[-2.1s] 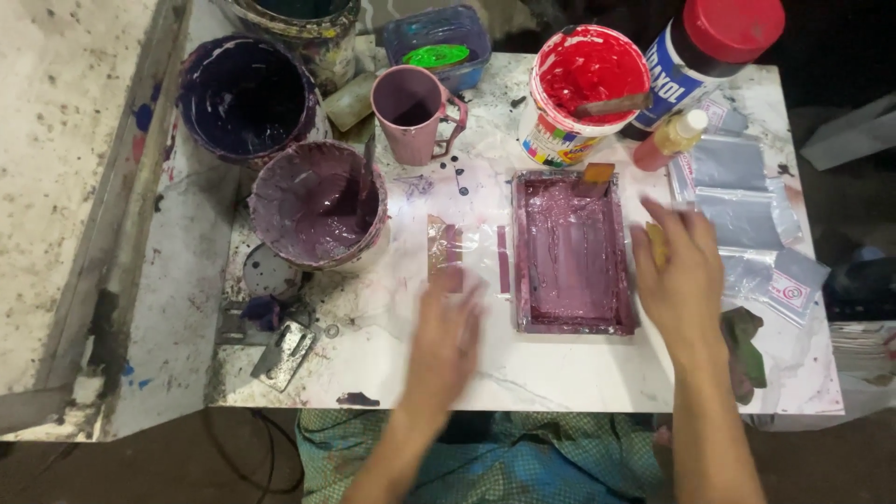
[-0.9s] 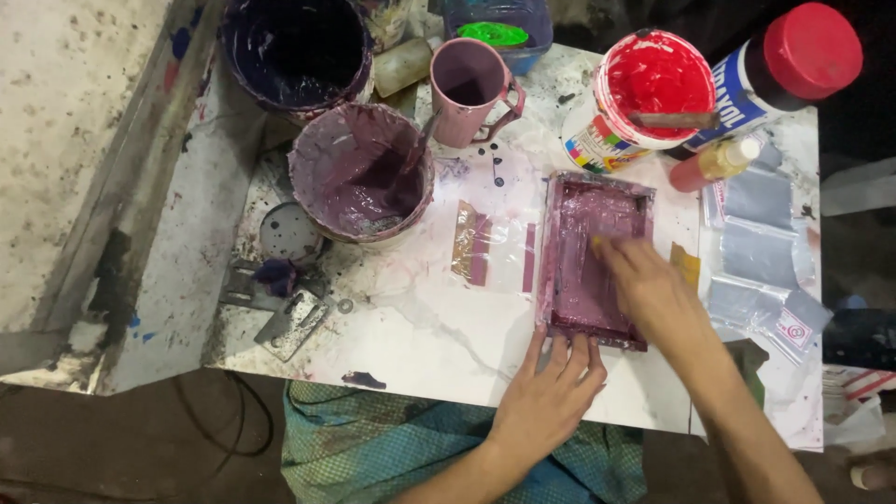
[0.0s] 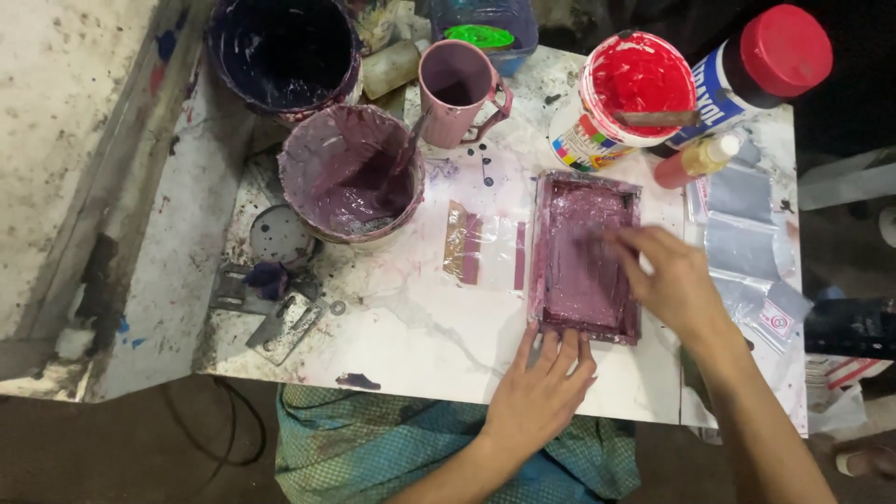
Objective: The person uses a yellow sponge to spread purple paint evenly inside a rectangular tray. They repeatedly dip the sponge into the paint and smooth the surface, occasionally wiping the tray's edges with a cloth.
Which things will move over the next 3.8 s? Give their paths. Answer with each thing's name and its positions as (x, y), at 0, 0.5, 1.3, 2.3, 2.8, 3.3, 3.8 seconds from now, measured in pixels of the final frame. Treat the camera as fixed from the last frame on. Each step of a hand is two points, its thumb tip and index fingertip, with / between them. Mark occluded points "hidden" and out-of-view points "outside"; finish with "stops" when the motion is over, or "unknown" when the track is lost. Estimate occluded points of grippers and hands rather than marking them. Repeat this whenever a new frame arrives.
small yellow-orange sponge squeegee: (610, 239) (601, 250) (599, 275) (591, 229) (595, 226) (597, 240) (589, 229)
right hand: (614, 250)/(610, 234) (615, 267)/(597, 241) (627, 297)/(602, 274) (612, 254)/(591, 223) (606, 238)/(595, 219) (612, 252)/(597, 233) (600, 239)/(594, 223)

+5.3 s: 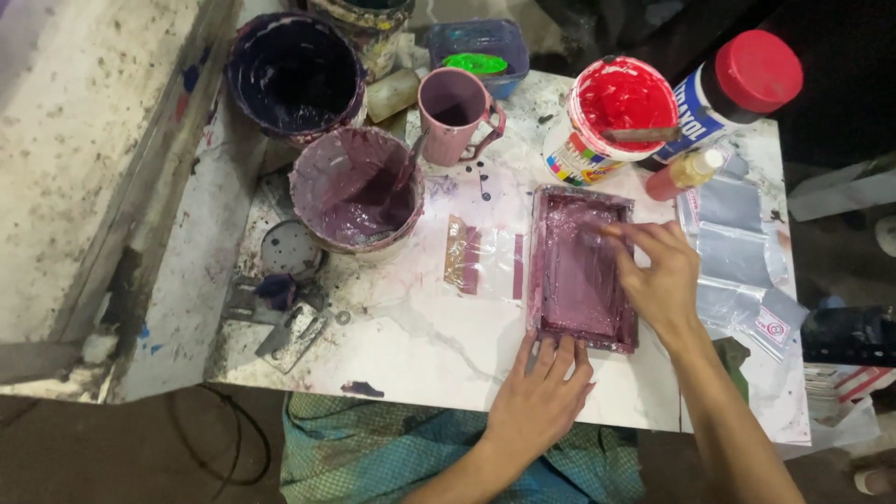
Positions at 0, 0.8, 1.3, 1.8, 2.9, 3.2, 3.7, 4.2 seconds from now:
small yellow-orange sponge squeegee: (605, 231) (605, 309) (605, 277) (610, 232) (607, 205) stops
left hand: (589, 382)/(582, 349) (587, 382)/(583, 350) (590, 380)/(583, 349) (590, 382)/(582, 349) (591, 384)/(583, 351) (590, 384)/(581, 351) (506, 322)/(499, 285) (438, 281)/(456, 246)
right hand: (609, 239)/(607, 225) (635, 327)/(611, 310) (622, 291)/(607, 275) (618, 242)/(625, 234) (629, 208)/(608, 197) (613, 203)/(601, 184) (631, 319)/(645, 304) (627, 331)/(634, 318)

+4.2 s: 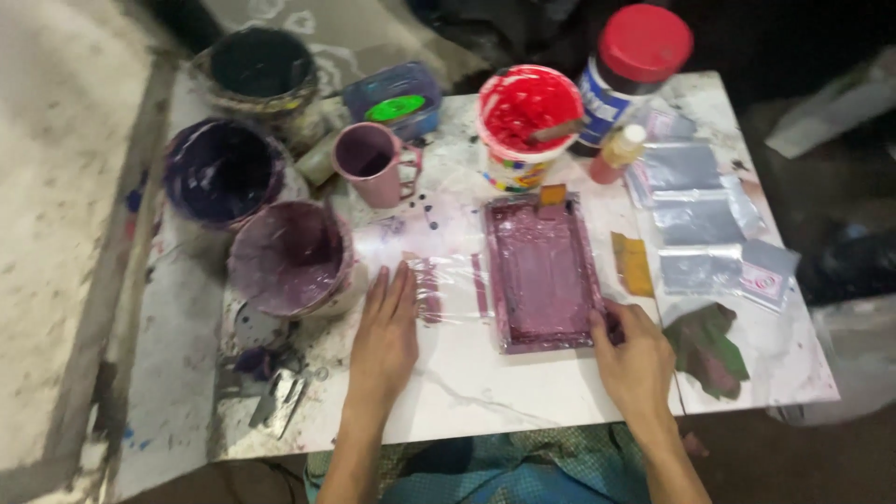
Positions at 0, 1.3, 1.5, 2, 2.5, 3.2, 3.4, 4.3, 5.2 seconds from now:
purple paint-covered rectangular tray (screen frame): (542, 272) (614, 261) (584, 267) stops
small yellow-orange sponge squeegee: (552, 199) (630, 189) (593, 194) (586, 199) (587, 197) (587, 197) (586, 201) (578, 273) (580, 272)
clear plastic strip with purple stripes: (451, 288) (468, 281) stops
left hand: (402, 312)/(411, 274) (382, 310)/(393, 271) (382, 311)/(396, 272) (393, 311)/(402, 278) (393, 311)/(403, 278) (587, 397)/(582, 353) (606, 399)/(585, 348) (614, 385)/(589, 348) (610, 380)/(588, 350)
right hand: (598, 316)/(604, 302) (671, 315)/(674, 303) (640, 310)/(643, 299) (632, 310)/(639, 304) (634, 315)/(643, 305) (607, 209)/(597, 175) (593, 211)/(586, 195) (629, 293)/(576, 272) (628, 304)/(577, 270)

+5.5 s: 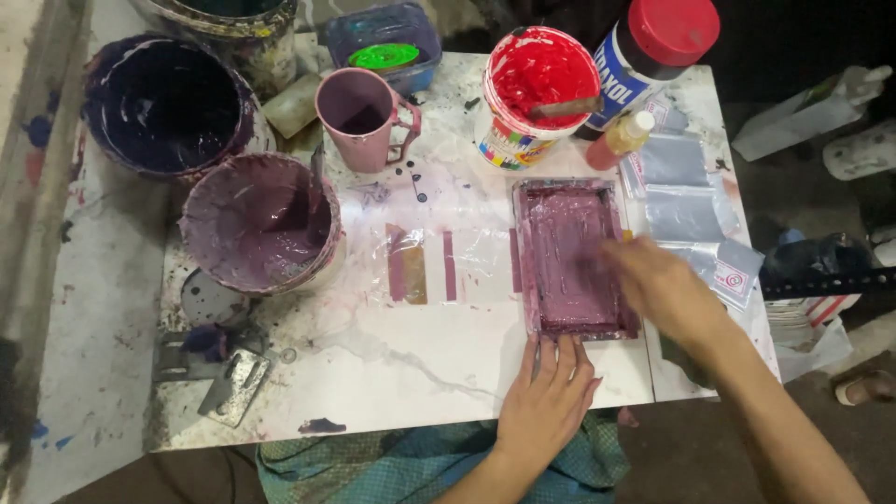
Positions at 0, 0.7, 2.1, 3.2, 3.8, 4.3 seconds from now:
small yellow-orange sponge squeegee: (605, 252) (561, 237) (583, 308) (593, 235) (597, 204) (581, 218)
right hand: (621, 269)/(595, 254) (577, 248)/(555, 234) (598, 315)/(580, 299) (604, 246)/(590, 232) (597, 211)/(593, 204) (586, 227)/(588, 210)

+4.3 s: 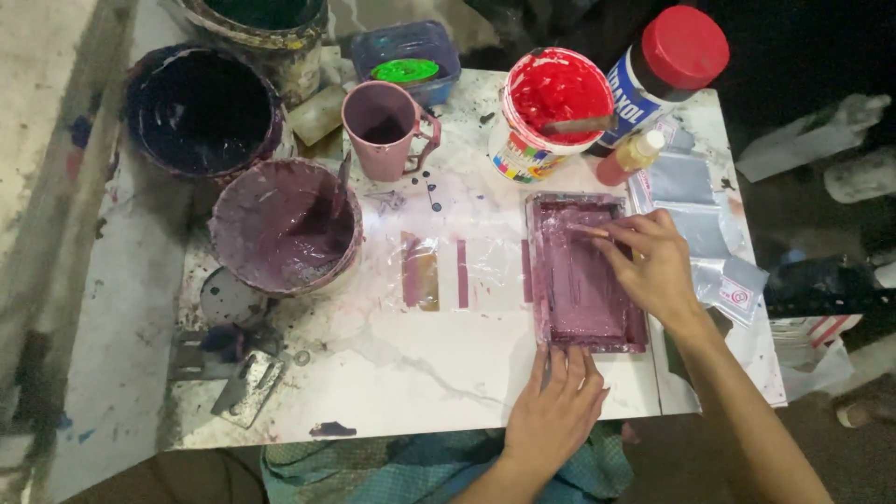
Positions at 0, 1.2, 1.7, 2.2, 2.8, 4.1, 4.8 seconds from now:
purple paint-covered rectangular tray (screen frame): (585, 272) (585, 272) (585, 272) (584, 279) (707, 328) (606, 317) (602, 317)
small yellow-orange sponge squeegee: (591, 232) (607, 206) (603, 203) (602, 206) (750, 237) (629, 242) (630, 242)
clear plastic strip with purple stripes: (466, 272) (466, 272) (466, 272) (466, 272) (495, 291) outside hidden
left hand: (607, 387)/(589, 354) (609, 391)/(592, 357) (583, 400)/(574, 351) (386, 306)/(404, 251) (375, 328)/(399, 266) unknown
right hand: (595, 242)/(598, 225) (616, 212)/(612, 201) (639, 251)/(645, 219) (632, 324)/(641, 306) (753, 385)/(766, 373) (656, 367)/(656, 355) (657, 365)/(660, 346)

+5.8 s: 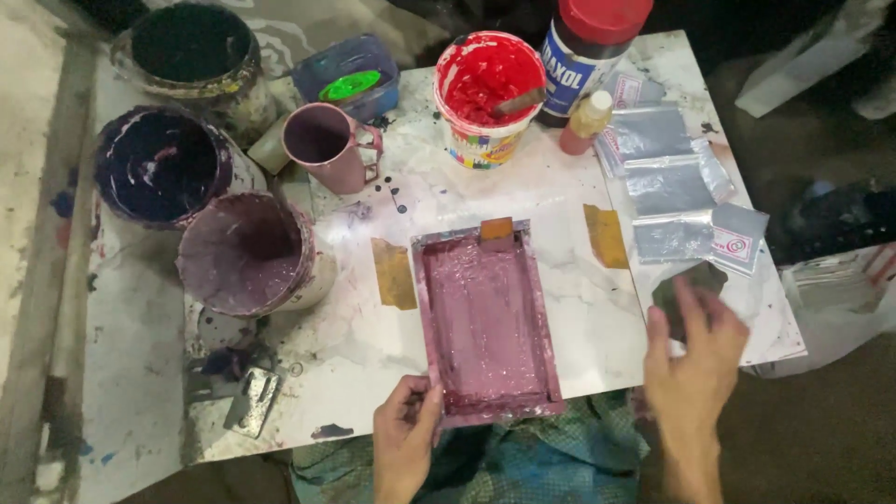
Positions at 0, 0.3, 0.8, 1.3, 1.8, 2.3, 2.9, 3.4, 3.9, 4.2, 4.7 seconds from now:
purple paint-covered rectangular tray (screen frame): (486, 323) (438, 347) (430, 341) (422, 345) (427, 353) (424, 351) (424, 344) (408, 354) (424, 343) (435, 337) (458, 326)
small yellow-orange sponge squeegee: (496, 232) (434, 253) (422, 237) (413, 241) (422, 249) (420, 247) (417, 246) (406, 252) (425, 245) (437, 241) (459, 205)
dark green cloth: (689, 297) (630, 327) (511, 336) (504, 272) (534, 208) (469, 208) (468, 244) (503, 357) (577, 348) (546, 352) (711, 305)
left hand: (437, 388)/(436, 404) (391, 413)/(396, 432) (379, 413)/(387, 431) (366, 416)/(376, 431) (370, 427)/(381, 440) (366, 426)/(376, 437) (369, 418)/(379, 433) (347, 424)/(353, 442) (366, 408)/(376, 427) (382, 396)/(389, 415) (389, 402)/(393, 422)
right hand: (649, 322)/(667, 289) (603, 344)/(619, 304) (477, 344)/(464, 318) (501, 298)/(469, 268) (524, 228)/(511, 196) (481, 240)/(442, 212) (489, 268)/(445, 219) (476, 390)/(458, 371) (575, 370)/(555, 331) (531, 380)/(511, 353) (703, 319)/(712, 303)

